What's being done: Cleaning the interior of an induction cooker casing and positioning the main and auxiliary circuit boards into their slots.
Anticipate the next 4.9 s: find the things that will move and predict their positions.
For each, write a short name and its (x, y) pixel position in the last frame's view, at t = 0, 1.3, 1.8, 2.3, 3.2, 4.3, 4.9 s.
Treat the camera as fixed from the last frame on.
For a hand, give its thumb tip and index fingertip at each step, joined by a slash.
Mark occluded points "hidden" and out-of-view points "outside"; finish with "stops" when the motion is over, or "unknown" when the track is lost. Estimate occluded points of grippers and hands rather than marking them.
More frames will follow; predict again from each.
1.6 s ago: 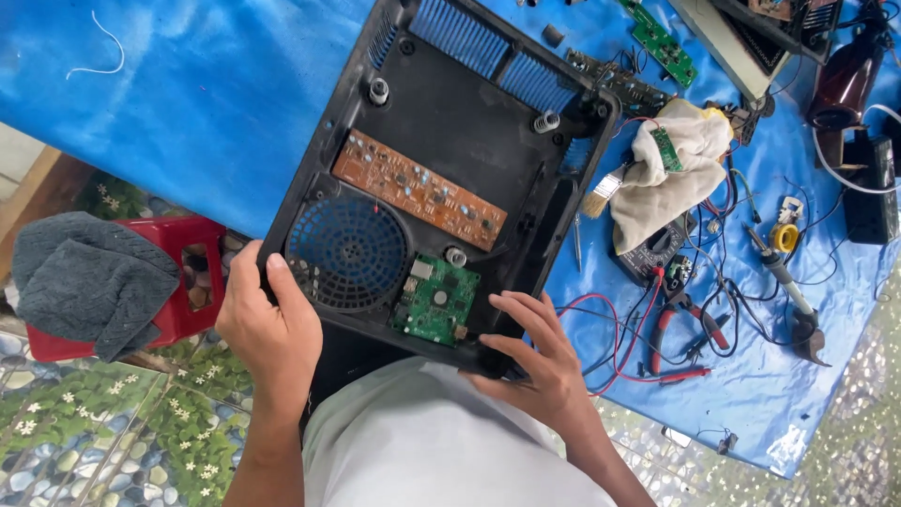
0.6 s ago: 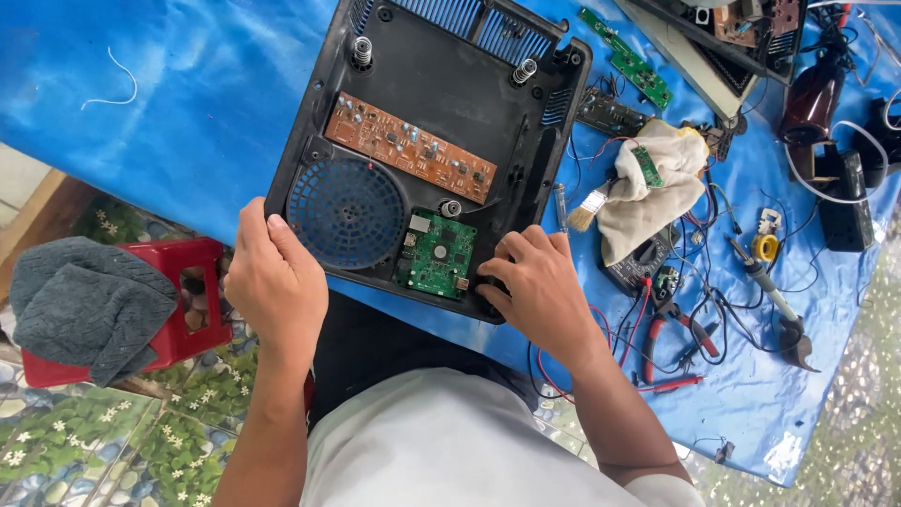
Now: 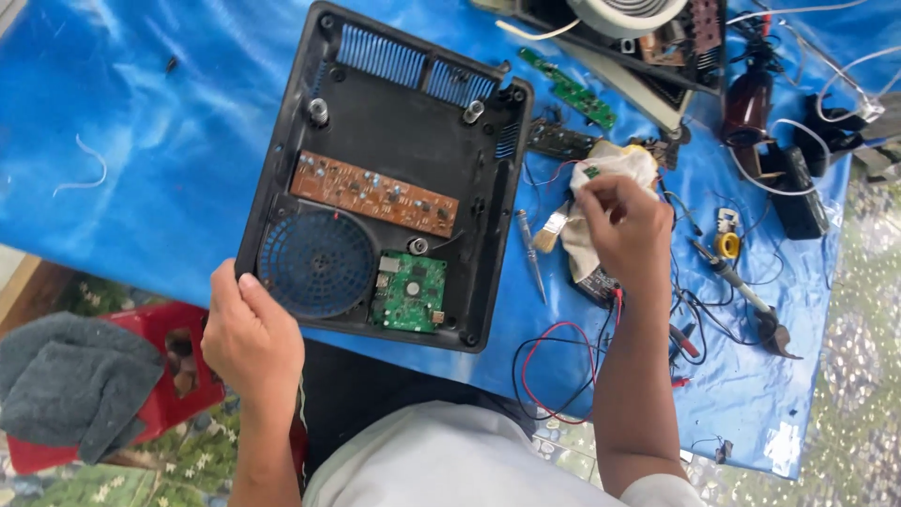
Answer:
black plastic cooker casing: (386, 179) (379, 188) (378, 191) (376, 194) (410, 181) stops
white cleaning cloth: (605, 190) (601, 209) (597, 204) (625, 206) (638, 184) (575, 214) (684, 116)
left hand: (237, 278)/(240, 263) (240, 276)/(228, 263) (237, 273)/(222, 259) (238, 273)/(229, 264) (407, 264)/(332, 213) (550, 230)/(547, 217) (407, 225)/(398, 217)
right hand: (577, 195)/(583, 192) (612, 169)/(609, 162) (580, 188)/(613, 146) (671, 171)/(673, 157) (751, 126)/(752, 116) (607, 267)/(611, 169) (743, 88)/(747, 72)

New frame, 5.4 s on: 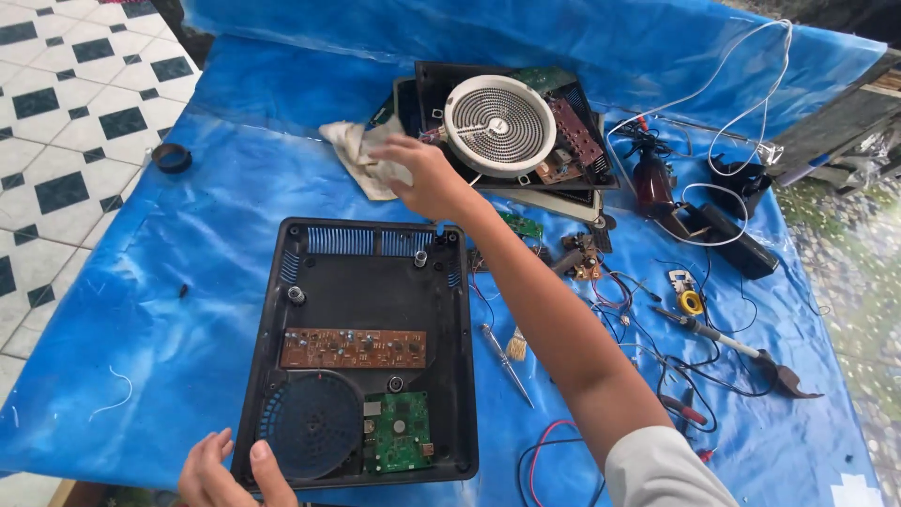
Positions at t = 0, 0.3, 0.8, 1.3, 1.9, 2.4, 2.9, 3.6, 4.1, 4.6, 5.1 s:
small green circuit board with wires: (499, 260) (499, 260) (504, 260) (528, 243) (535, 257) (504, 288) (451, 298) (445, 308) (447, 312) (447, 317) (452, 363)
left hand: (256, 439)/(228, 439) (275, 450)/(234, 441) (273, 452)/(235, 437) (274, 450)/(235, 437) (275, 447)/(238, 431) (271, 449)/(234, 434) stops
right hand: (389, 182)/(367, 157) (484, 226)/(473, 213) (507, 272)/(507, 241) (537, 245)/(532, 235) (546, 259)/(544, 252) (516, 285)/(510, 281) (444, 321)/(448, 301) (441, 323)/(441, 316) (442, 320)/(446, 296) (441, 340)/(438, 296) (448, 390)/(442, 347)

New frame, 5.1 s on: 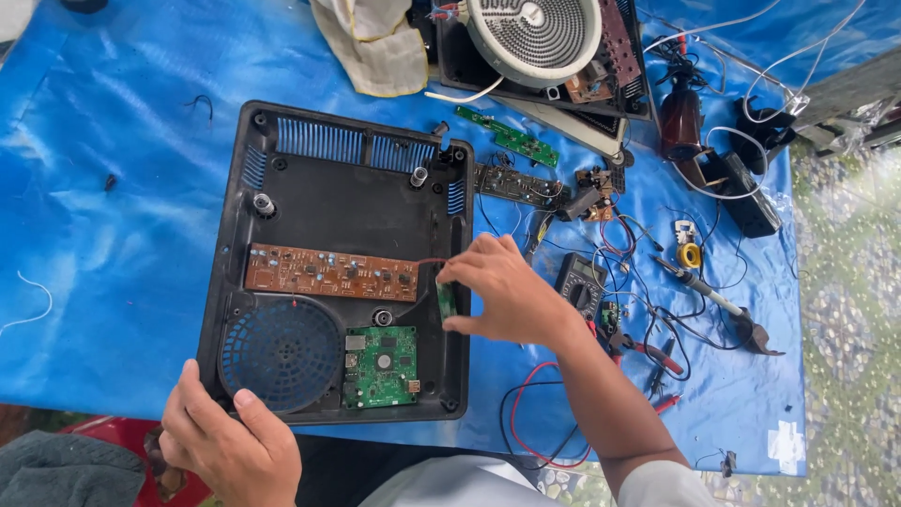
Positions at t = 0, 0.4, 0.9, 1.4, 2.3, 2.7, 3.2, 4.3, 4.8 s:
right hand: (444, 330)/(439, 282) (435, 327)/(440, 274) (436, 326)/(436, 280) (449, 315)/(444, 297) (443, 321)/(435, 314) (440, 321)/(440, 322) (441, 322)/(437, 315) (435, 312)/(439, 332) (441, 331)/(437, 298)

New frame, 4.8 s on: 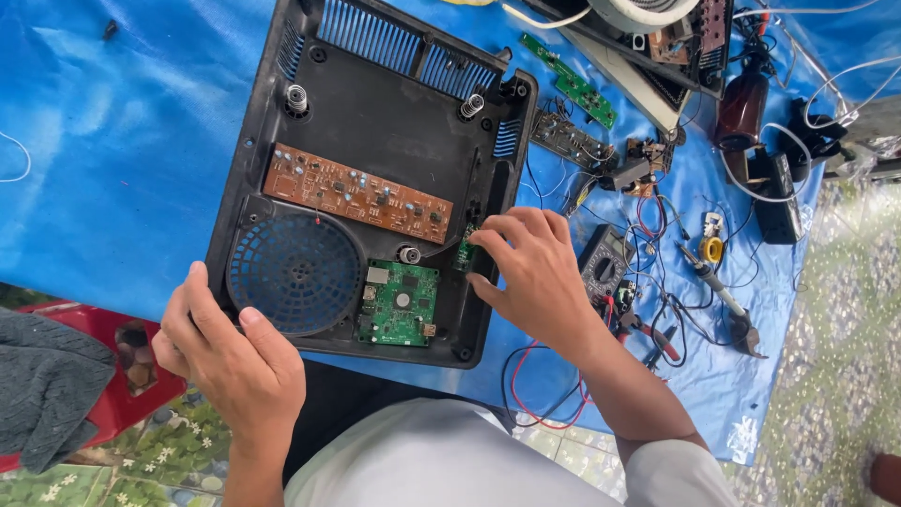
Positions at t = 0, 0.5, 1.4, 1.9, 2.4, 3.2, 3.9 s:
left hand: (240, 311)/(199, 267) (241, 309)/(200, 265) (246, 307)/(203, 264) (244, 308)/(202, 265) (258, 314)/(202, 279) (534, 327)/(479, 244) (526, 322)/(461, 257)
right hand: (469, 276)/(475, 241) (472, 262)/(473, 211) (473, 178)/(476, 171) (472, 190)/(482, 186) (470, 169)/(495, 177) (472, 175)/(498, 183) (485, 213)/(471, 187)

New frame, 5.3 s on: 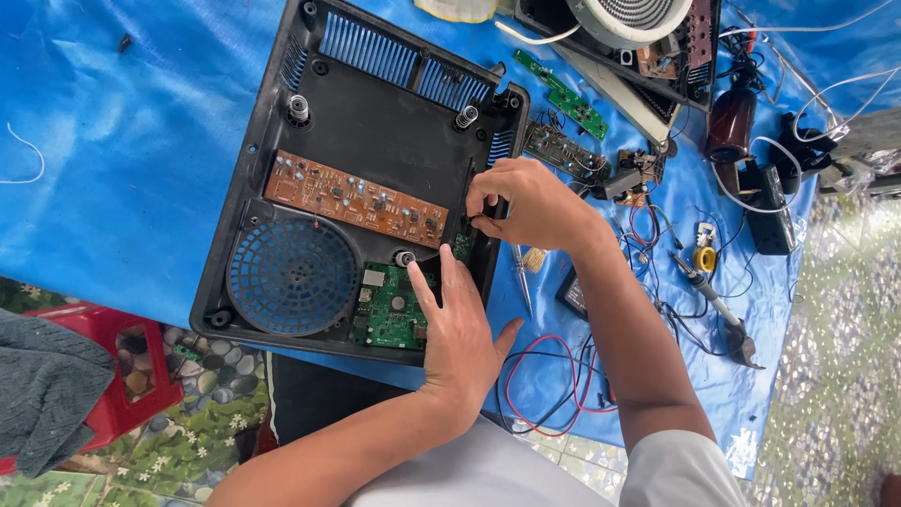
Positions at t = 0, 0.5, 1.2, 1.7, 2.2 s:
right hand: (473, 225)/(472, 219) (468, 216)/(474, 216) (467, 198)/(467, 181) (443, 210)/(440, 202) (447, 207)/(445, 208)

